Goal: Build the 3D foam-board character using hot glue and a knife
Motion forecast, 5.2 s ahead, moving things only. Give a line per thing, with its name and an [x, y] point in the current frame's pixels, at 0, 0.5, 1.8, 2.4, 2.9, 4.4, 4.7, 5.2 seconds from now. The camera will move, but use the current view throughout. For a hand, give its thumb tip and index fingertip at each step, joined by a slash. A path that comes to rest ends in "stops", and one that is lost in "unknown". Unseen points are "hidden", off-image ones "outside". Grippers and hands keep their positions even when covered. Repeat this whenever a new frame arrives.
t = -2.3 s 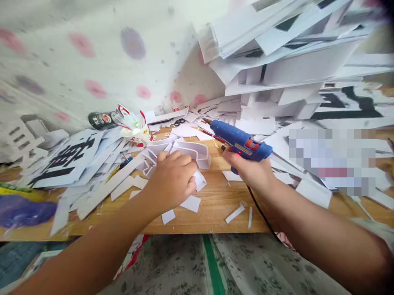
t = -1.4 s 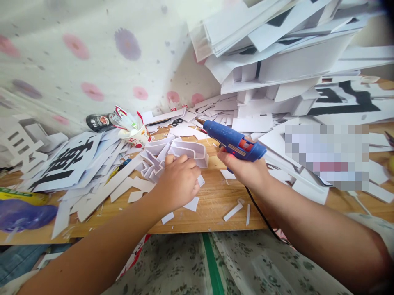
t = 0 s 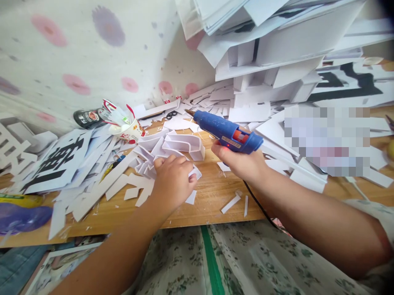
left hand: [191, 174]/[188, 179] [192, 169]/[189, 179] [194, 168]/[189, 177] [193, 181]/[200, 167] [194, 185]/[192, 172] [193, 168]/[195, 171] [193, 168]/[194, 174] [192, 166]/[191, 172]

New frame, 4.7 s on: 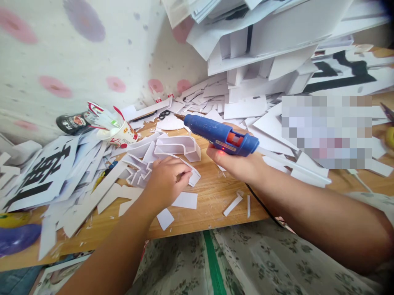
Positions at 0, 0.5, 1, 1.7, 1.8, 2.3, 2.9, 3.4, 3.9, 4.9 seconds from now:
left hand: [190, 171]/[192, 177] [189, 169]/[189, 175] [190, 172]/[189, 174] [194, 173]/[195, 178] [192, 172]/[193, 178] [191, 171]/[191, 175] [186, 170]/[188, 173] [192, 185]/[202, 168] [195, 186]/[201, 176] [194, 185]/[199, 174]
right hand: [211, 150]/[220, 152] [211, 150]/[220, 152] [211, 149]/[217, 149] [211, 151]/[218, 151] [211, 151]/[217, 152] [212, 150]/[218, 150] [209, 151]/[214, 150] stops

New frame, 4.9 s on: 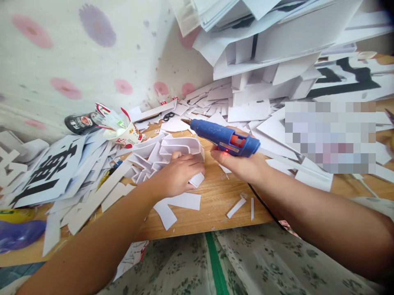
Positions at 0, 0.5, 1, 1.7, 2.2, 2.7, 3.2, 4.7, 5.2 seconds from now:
left hand: [198, 186]/[203, 176] [197, 185]/[203, 177] [188, 183]/[188, 178] [193, 185]/[189, 179] [193, 186]/[192, 178] [195, 191]/[191, 174] [193, 186]/[194, 179] [196, 174]/[196, 179] [178, 167]/[181, 168]
right hand: [214, 152]/[219, 152] [214, 152]/[219, 152] [214, 152]/[221, 154] [214, 152]/[221, 156] [216, 153]/[222, 153] [215, 153]/[220, 151] [215, 153]/[221, 155] [216, 153]/[220, 156] [211, 155]/[211, 153]

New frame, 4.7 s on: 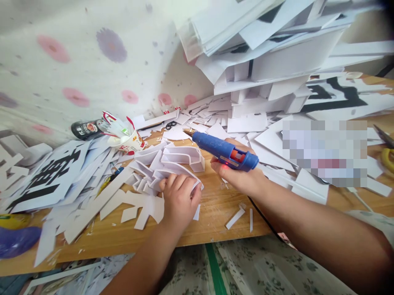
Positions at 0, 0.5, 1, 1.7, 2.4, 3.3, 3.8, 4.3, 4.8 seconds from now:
blue hot glue gun: [223, 152] [223, 151] [221, 157] [222, 156] [230, 158] [236, 189] [240, 183] [233, 188] [234, 187]
left hand: [196, 183]/[196, 188] [179, 176]/[182, 176] [194, 156]/[197, 163] [167, 162]/[172, 162] [148, 187]/[150, 189] [133, 210]/[131, 206] [165, 207]/[170, 198] [189, 200]/[195, 187] [184, 199]/[196, 186]
right hand: [215, 163]/[219, 166] [211, 165]/[211, 163] [208, 170]/[208, 171] [208, 173]/[208, 171] [218, 173]/[221, 172] [229, 204]/[233, 199] [232, 201]/[236, 196] [229, 202]/[232, 199] [231, 200]/[236, 199]

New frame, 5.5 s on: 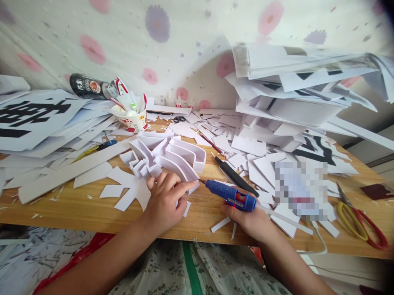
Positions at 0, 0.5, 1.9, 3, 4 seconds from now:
blue hot glue gun: [231, 196] [231, 196] [233, 194] [222, 209] [243, 193]
left hand: [177, 194]/[196, 183] [177, 194]/[196, 183] [181, 194]/[196, 185] [177, 189]/[188, 187] [119, 187]/[127, 182]
right hand: [224, 206]/[229, 208] [225, 207]/[229, 208] [225, 207]/[229, 208] [220, 219]/[225, 219] [227, 204]/[227, 200]

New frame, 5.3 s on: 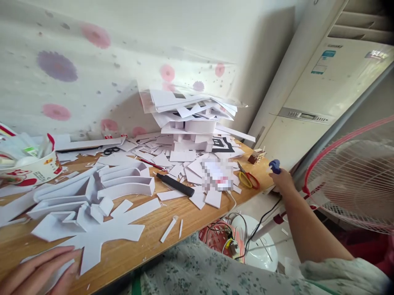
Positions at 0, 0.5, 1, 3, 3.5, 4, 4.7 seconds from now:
3D foam character with raised walls: [92, 195] [92, 195] [102, 195] [82, 197] stops
flat branching foam cutout: [98, 234] [98, 234] [98, 234] [101, 233] [102, 244] stops
long white foam strip: [18, 206] [18, 206] [18, 206] outside [97, 229] [92, 240] [106, 242]

